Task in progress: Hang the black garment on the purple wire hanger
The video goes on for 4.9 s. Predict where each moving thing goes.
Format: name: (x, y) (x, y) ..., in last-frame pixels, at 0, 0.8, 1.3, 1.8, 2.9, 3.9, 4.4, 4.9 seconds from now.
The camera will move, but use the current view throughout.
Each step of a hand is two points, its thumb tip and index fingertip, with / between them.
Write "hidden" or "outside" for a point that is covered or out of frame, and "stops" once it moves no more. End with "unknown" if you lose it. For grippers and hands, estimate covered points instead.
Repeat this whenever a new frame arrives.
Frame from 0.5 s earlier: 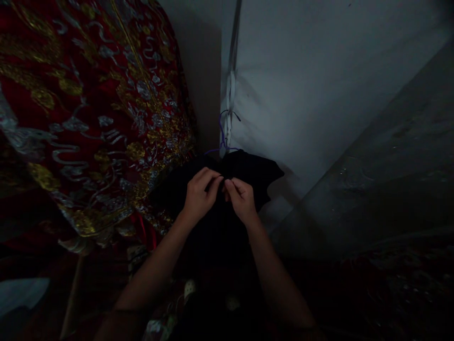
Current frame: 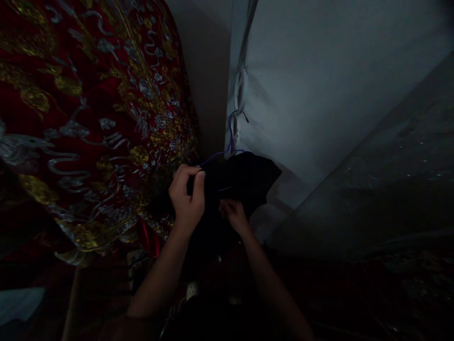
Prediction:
black garment: (219, 199) (229, 243) (234, 237) (224, 217) (248, 207) (230, 219) (256, 237) (231, 198)
purple wire hanger: (228, 152) (228, 152) (228, 152) (228, 152) (235, 156) (212, 162) (259, 198) (246, 136)
left hand: (199, 172)/(200, 176) (230, 219)/(232, 222) (211, 244)/(210, 248) (182, 188)/(176, 197) (199, 165)/(202, 162) (206, 161)/(212, 158) (267, 190)/(264, 176) (192, 216)/(192, 214)
right hand: (220, 199)/(220, 211) (225, 229)/(220, 227) (241, 180)/(233, 170) (266, 185)/(272, 196) unknown

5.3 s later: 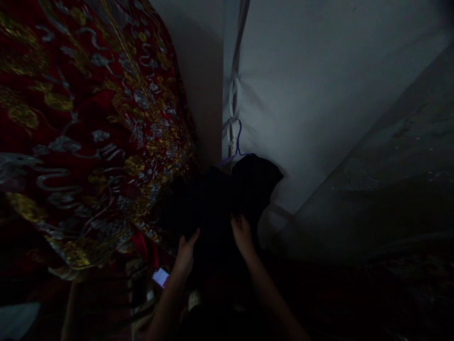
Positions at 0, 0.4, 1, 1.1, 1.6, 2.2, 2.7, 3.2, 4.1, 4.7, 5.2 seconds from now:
black garment: (216, 204) (216, 204) (234, 203) (233, 207) (238, 215) (222, 203) (229, 210) (242, 224) (228, 231) (223, 221) (257, 220)
purple wire hanger: (237, 153) (237, 153) (237, 153) (237, 153) (237, 153) (237, 153) (237, 153) (237, 153) (237, 153) (244, 160) (238, 162)
left hand: (199, 230)/(194, 228) (189, 231)/(179, 228) (237, 244)/(239, 248) (241, 247)/(242, 250) (227, 210)/(228, 198) (164, 177)/(167, 182) (172, 187)/(175, 184) (207, 224)/(210, 227) (198, 233)/(195, 234) (205, 177)/(215, 168) (200, 166)/(203, 163)

